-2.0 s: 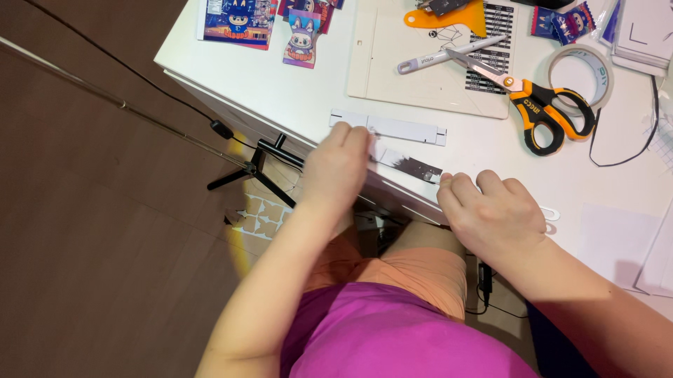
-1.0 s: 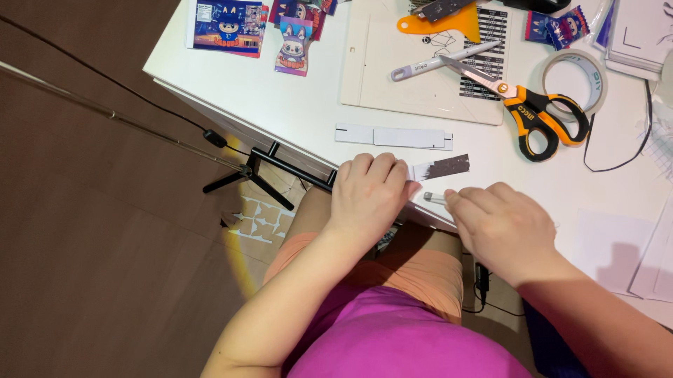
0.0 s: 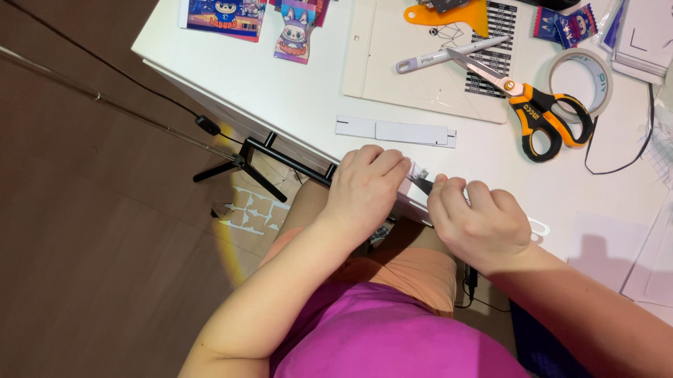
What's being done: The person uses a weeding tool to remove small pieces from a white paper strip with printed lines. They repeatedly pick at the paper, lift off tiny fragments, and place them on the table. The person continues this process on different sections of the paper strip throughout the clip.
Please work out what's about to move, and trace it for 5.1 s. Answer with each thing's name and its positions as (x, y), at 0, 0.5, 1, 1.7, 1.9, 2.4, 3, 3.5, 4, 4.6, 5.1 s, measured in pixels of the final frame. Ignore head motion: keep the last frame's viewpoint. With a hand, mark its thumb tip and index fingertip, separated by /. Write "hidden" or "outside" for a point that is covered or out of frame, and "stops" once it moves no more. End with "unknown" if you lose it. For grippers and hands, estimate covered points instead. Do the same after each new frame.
white weeding tool with metal tip: (480, 200) (441, 175) (485, 207) (467, 186) (436, 182) (468, 204) (449, 185) (468, 182) (451, 184) (467, 201) (458, 191)
black strip with white specks: (421, 183) (431, 183) (421, 177) (416, 175) (419, 177) (415, 174) (425, 182) (414, 166) (425, 173) (407, 170) (402, 173)
crumpled white paper scrap: hidden hidden hidden hidden hidden hidden hidden hidden (412, 160) (399, 157) (399, 164)
left hand: (400, 166)/(406, 165) (415, 177)/(408, 162) (398, 162)/(397, 157) (399, 164)/(398, 162) (398, 163)/(397, 162) (398, 164)/(397, 162) (405, 172)/(398, 162) (403, 176)/(397, 163) (401, 155)/(392, 164) (392, 155)/(390, 155) (393, 167)/(390, 166)
right hand: (449, 183)/(446, 184) (453, 180)/(450, 172) (452, 196)/(451, 192) (436, 179)/(429, 169) (445, 188)/(441, 182) (433, 187)/(429, 182) (453, 189)/(456, 182) (430, 170)/(432, 165) (458, 181)/(457, 181) (428, 187)/(425, 183) (421, 175)/(419, 171)

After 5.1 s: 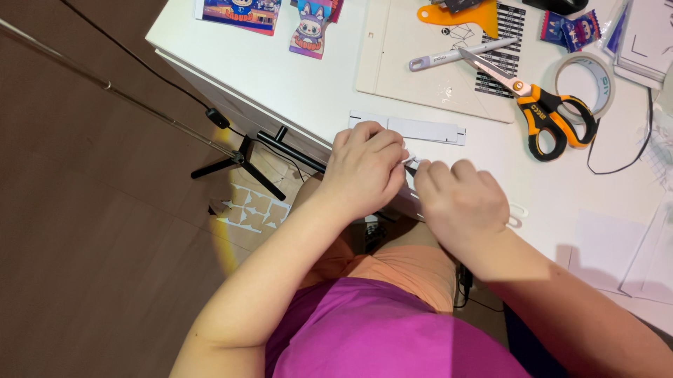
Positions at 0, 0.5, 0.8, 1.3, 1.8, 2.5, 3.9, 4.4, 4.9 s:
white weeding tool with metal tip: (468, 188) (491, 198) (480, 186) (432, 170) (475, 180) (486, 189) (452, 173) (464, 157) hidden
black strip with white specks: (411, 170) (430, 176) (424, 173) (425, 179) (418, 168) (434, 177) (445, 184) stops
crumpled white paper scrap: (409, 161) (413, 157) (412, 154) (411, 155) (409, 154) (415, 153) (383, 127) (408, 147) (442, 140)
left hand: (403, 164)/(400, 163) (409, 157)/(402, 158) (407, 151)/(403, 151) (407, 153)/(403, 152) (404, 155)/(403, 154) (422, 163)/(404, 154) (393, 131)/(392, 125) (417, 137)/(422, 132) (453, 132)/(455, 127)
right hand: (431, 172)/(429, 168) (455, 186)/(452, 180) (443, 174)/(442, 170) (438, 172)/(438, 164) (441, 164)/(439, 166) (455, 174)/(453, 174) (460, 176)/(461, 171) (467, 162)/(471, 148) (455, 144)/(459, 135)

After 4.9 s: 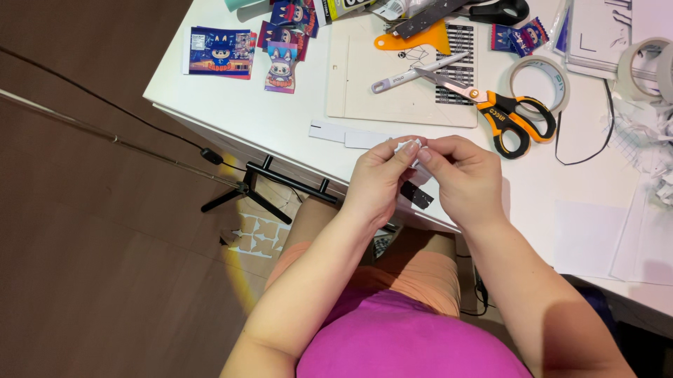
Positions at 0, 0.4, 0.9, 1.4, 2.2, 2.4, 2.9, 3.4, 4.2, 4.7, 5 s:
crumpled white paper scrap: (408, 150) (427, 155) (428, 145) hidden hidden hidden (412, 154) (410, 130) (410, 133) (444, 125) (446, 129)
left hand: (416, 142)/(420, 137) (410, 120)/(434, 139) (413, 128)/(422, 114) (392, 123)/(416, 126) (421, 122)/(421, 100) (405, 107)/(414, 86) (388, 100)/(431, 85) (382, 114)/(414, 91) (389, 106)/(434, 90) (426, 122)/(433, 103) (446, 151)/(441, 117)
right hand: (419, 153)/(422, 144) (437, 141)/(438, 140) (426, 157)/(428, 157) (417, 170)/(407, 154) (426, 152)/(435, 125) (424, 158)/(420, 122) (422, 161)/(415, 152) (453, 148)/(418, 117) (411, 157)/(405, 142) (441, 121)/(454, 111) (449, 117)/(462, 114)

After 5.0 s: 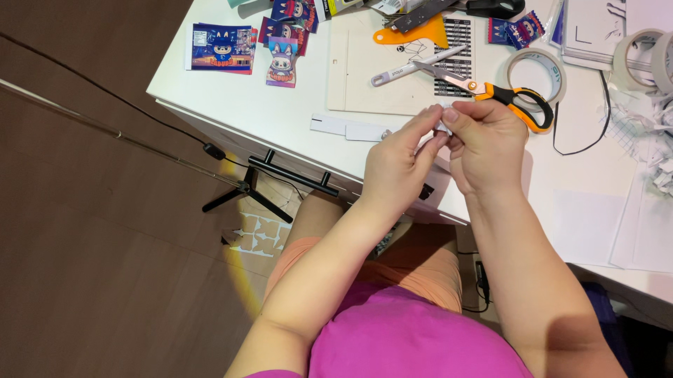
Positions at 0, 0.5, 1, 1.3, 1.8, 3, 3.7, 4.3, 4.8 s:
white weeding tool with metal tip: (439, 163) (439, 163) (439, 163) (439, 163) (439, 163) (439, 163) (474, 111) (485, 117) (496, 133)
black strip with white specks: (425, 191) (425, 191) (425, 191) (425, 191) (425, 191) (404, 174) (377, 98) (356, 99) (356, 99)
crumpled white paper scrap: (444, 121) (444, 125) (448, 154) (454, 135) (457, 169) hidden hidden hidden hidden
short white paper strip: (372, 133) (372, 133) (372, 133) (372, 133) (372, 133) (372, 133) (372, 133) (375, 130) (392, 125)
left hand: (445, 142)/(439, 109) (432, 124)/(430, 120) (444, 144)/(450, 142) (441, 126)/(454, 129) (454, 164)/(454, 165) (399, 194)/(396, 180) (373, 100)/(371, 103) (364, 140)/(360, 137) (382, 127)/(385, 127)
right hand: (447, 108)/(460, 105) (441, 133)/(444, 123) (444, 154)/(456, 148) (456, 133)/(454, 147) (453, 172)/(464, 152) unknown

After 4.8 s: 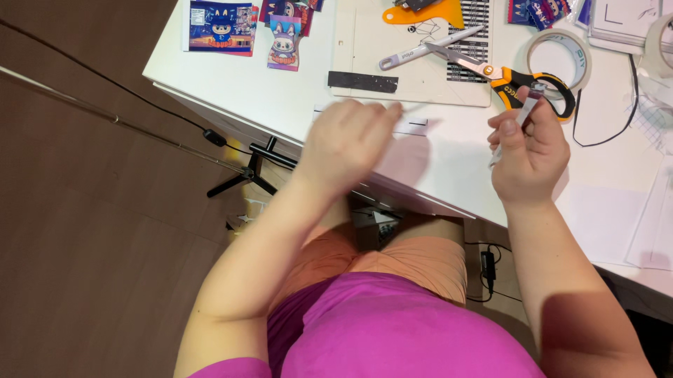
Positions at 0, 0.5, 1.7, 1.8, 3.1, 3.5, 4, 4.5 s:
white weeding tool with metal tip: (519, 120) (522, 126) (503, 192) (502, 192) (507, 192) (510, 191) (508, 191) (506, 186)
short white paper strip: (404, 109) (445, 151) (415, 154) (414, 153) (419, 154) stops
left hand: (391, 112)/(394, 112) (464, 185)/(462, 187) (430, 184)/(440, 172) (431, 186)/(439, 172) (434, 186)/(440, 172) (432, 187)/(441, 173) (431, 189)/(440, 173) (432, 195)/(441, 165)
right hand: (511, 119)/(520, 94) (516, 135)/(519, 115) (475, 181)/(469, 182) (475, 179)/(469, 182) stops

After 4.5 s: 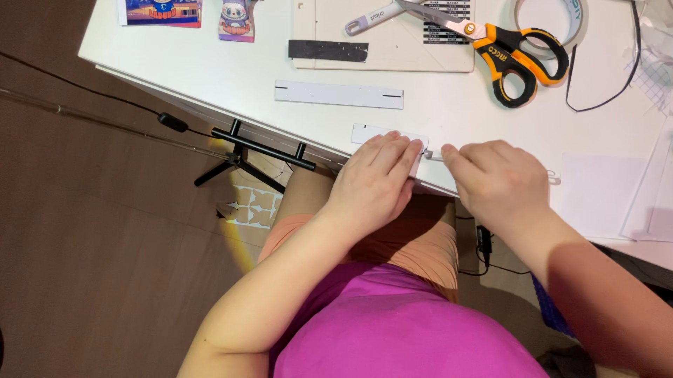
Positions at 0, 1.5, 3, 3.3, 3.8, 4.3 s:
white weeding tool with metal tip: (486, 166) (469, 145) (489, 171) (485, 175) (485, 177) (477, 179)
short white paper strip: (389, 136) (379, 136) (379, 134) (375, 130) (385, 134) (385, 135)
left hand: (411, 177)/(419, 144) (419, 155)/(418, 137) (414, 147)/(418, 139) (407, 159)/(411, 145) (420, 165)/(413, 138) (410, 165)/(413, 136)
right hand: (453, 154)/(455, 159) (453, 150)/(448, 142) (456, 164)/(450, 157) (455, 167)/(446, 161) stops

